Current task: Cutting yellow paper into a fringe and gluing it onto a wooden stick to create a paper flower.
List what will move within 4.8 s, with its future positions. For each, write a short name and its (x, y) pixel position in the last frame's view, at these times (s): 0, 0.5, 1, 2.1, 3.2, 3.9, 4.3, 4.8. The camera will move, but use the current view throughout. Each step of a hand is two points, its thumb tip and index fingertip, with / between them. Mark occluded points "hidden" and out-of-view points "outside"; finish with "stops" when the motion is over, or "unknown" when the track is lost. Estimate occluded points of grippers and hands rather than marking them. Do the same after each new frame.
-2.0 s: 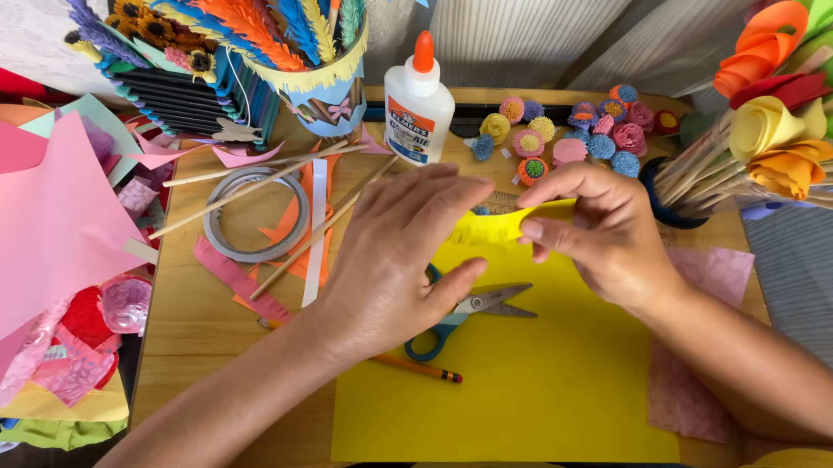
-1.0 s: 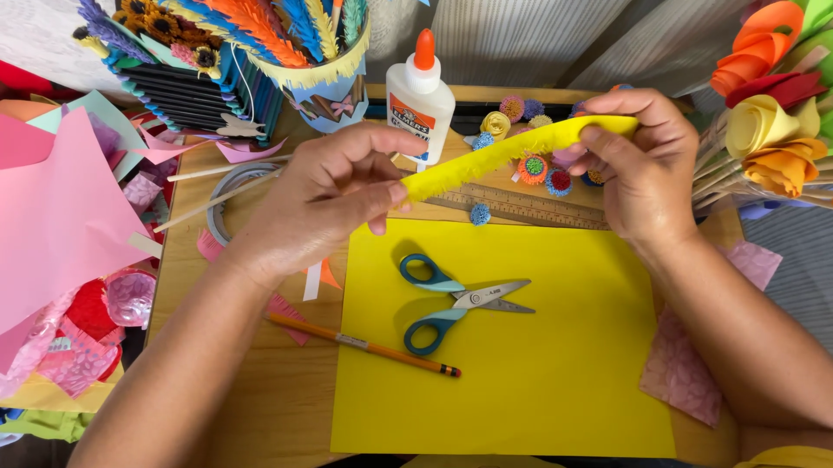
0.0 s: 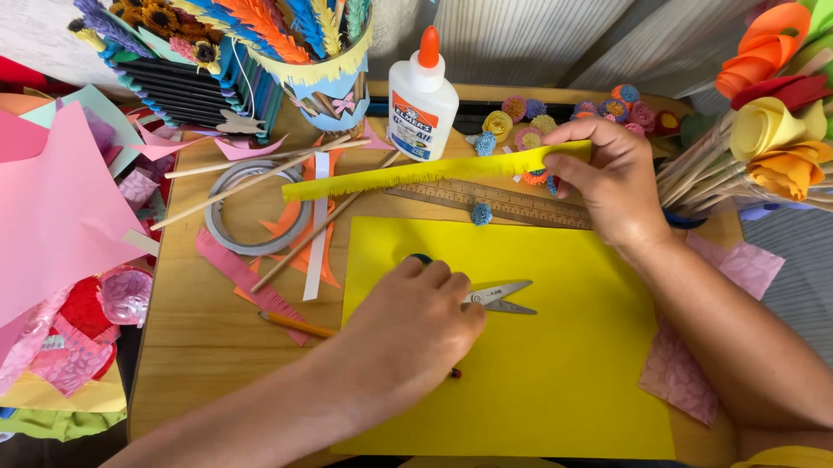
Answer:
yellow fringed paper strip: (440, 170) (432, 170) (438, 169) (481, 162) stops
teal-handled scissors: (471, 299) (466, 300) (479, 303) (522, 242) (527, 221) stops
left hand: (445, 326)/(451, 331) (412, 315)/(424, 320) (441, 329)/(434, 317) (533, 294)/(502, 269) (535, 274)/(514, 236) (530, 277)/(516, 231) (528, 276)/(519, 230) (509, 273)/(503, 242)
right hand: (546, 157)/(548, 144) (533, 170)/(546, 144) (547, 166)/(547, 143) (577, 162)/(583, 135) (569, 170)/(581, 150) (571, 180)/(588, 158) stops

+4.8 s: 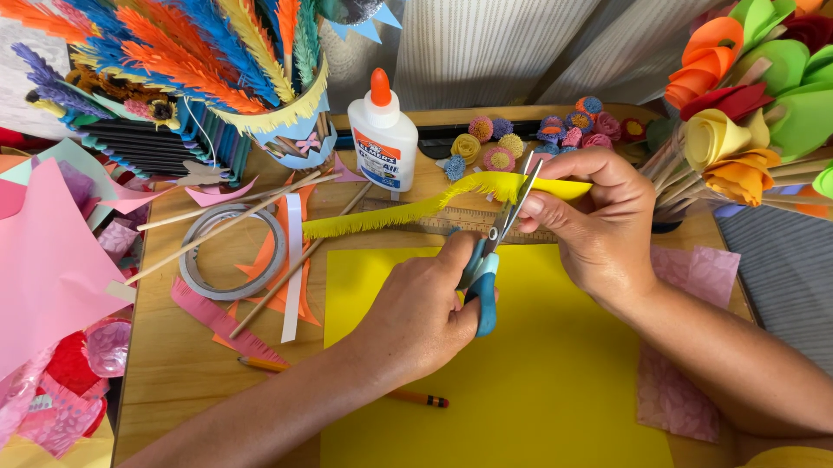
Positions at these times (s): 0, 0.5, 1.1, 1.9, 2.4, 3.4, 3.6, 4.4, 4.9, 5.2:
left hand: (484, 297)/(476, 266) (475, 303)/(473, 269) (473, 306)/(474, 267) (468, 301)/(475, 258) (471, 305)/(477, 258) (478, 309)/(491, 254) (481, 306)/(481, 269) (479, 312)/(479, 277) (475, 310)/(482, 273) (472, 308)/(472, 270)

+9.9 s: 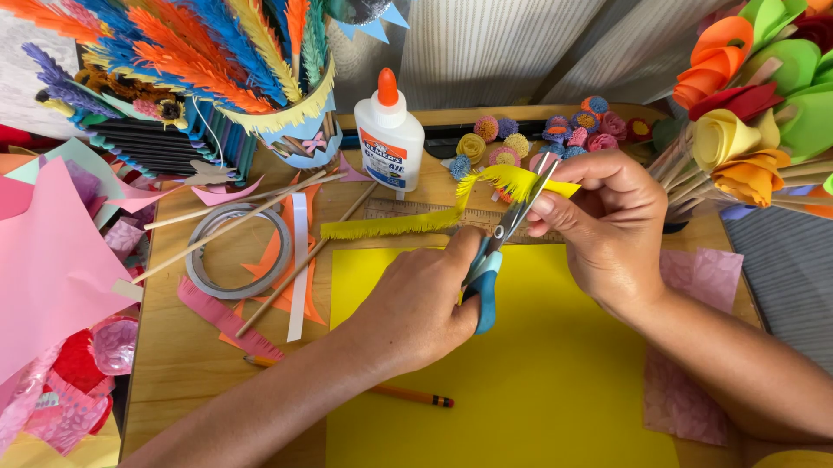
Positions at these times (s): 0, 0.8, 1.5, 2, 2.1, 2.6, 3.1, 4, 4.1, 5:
left hand: (470, 298)/(472, 266) (472, 314)/(480, 268) (471, 307)/(479, 271) (474, 304)/(475, 270) (471, 296)/(473, 262) (476, 304)/(488, 246) (473, 305)/(484, 257) (472, 307)/(489, 259) (473, 306)/(487, 264) (476, 303)/(481, 267)

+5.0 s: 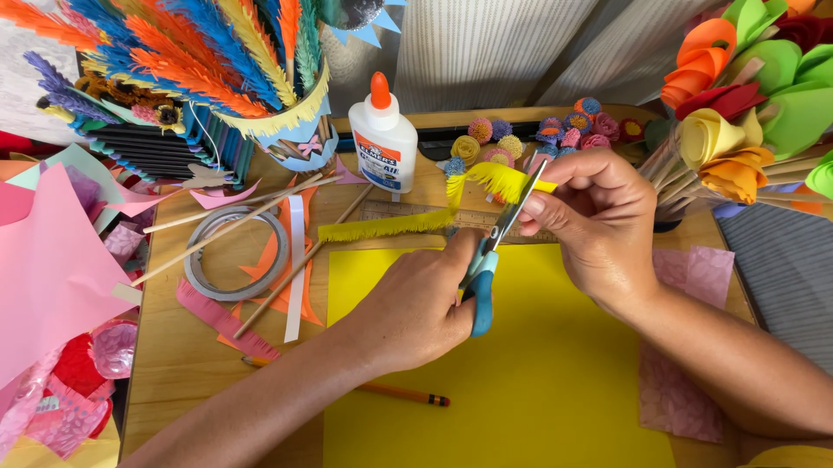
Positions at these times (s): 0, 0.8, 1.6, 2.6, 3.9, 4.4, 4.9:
left hand: (470, 302)/(475, 267) (478, 304)/(495, 244) (465, 304)/(486, 248) (470, 302)/(489, 255) (474, 303)/(493, 252) (475, 300)/(490, 256) (477, 301)/(486, 267)

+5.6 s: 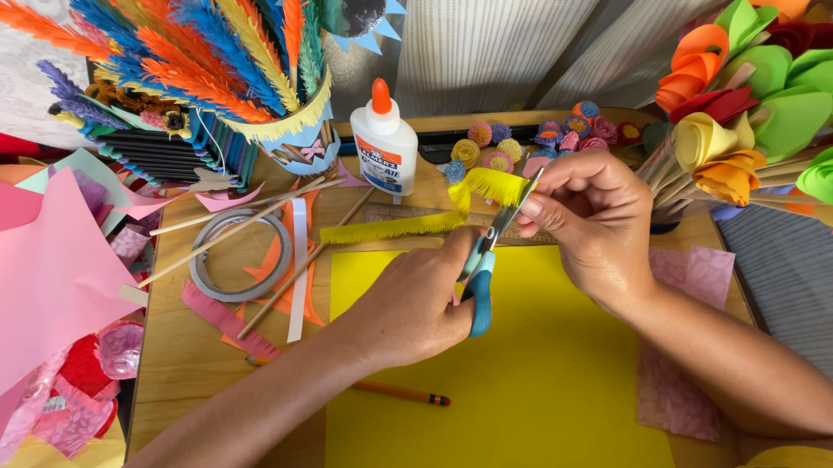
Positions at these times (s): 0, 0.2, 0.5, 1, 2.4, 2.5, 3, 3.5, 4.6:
yellow fringed paper strip: (461, 199) (462, 197) (465, 197) (465, 198) (452, 223) (452, 223) (452, 223) (459, 198) (472, 208)
teal-handled scissors: (487, 246) (490, 246) (489, 247) (490, 247) (479, 252) (475, 259) (463, 307) (455, 311) (437, 265)
left hand: (464, 306)/(486, 251) (476, 301)/(488, 265) (474, 307)/(494, 253) (488, 305)/(494, 251) (458, 302)/(458, 279) (444, 310)/(438, 289) (427, 337)/(422, 314) (406, 336)/(428, 303) (389, 299)/(405, 263)
right hand: (529, 203)/(544, 189) (533, 199)/(548, 185) (532, 203)/(544, 186) (531, 203)/(546, 186) (556, 164)/(559, 148) (544, 157)/(549, 139) (531, 201)/(532, 206) (542, 241)/(512, 247) (511, 222)/(507, 196)

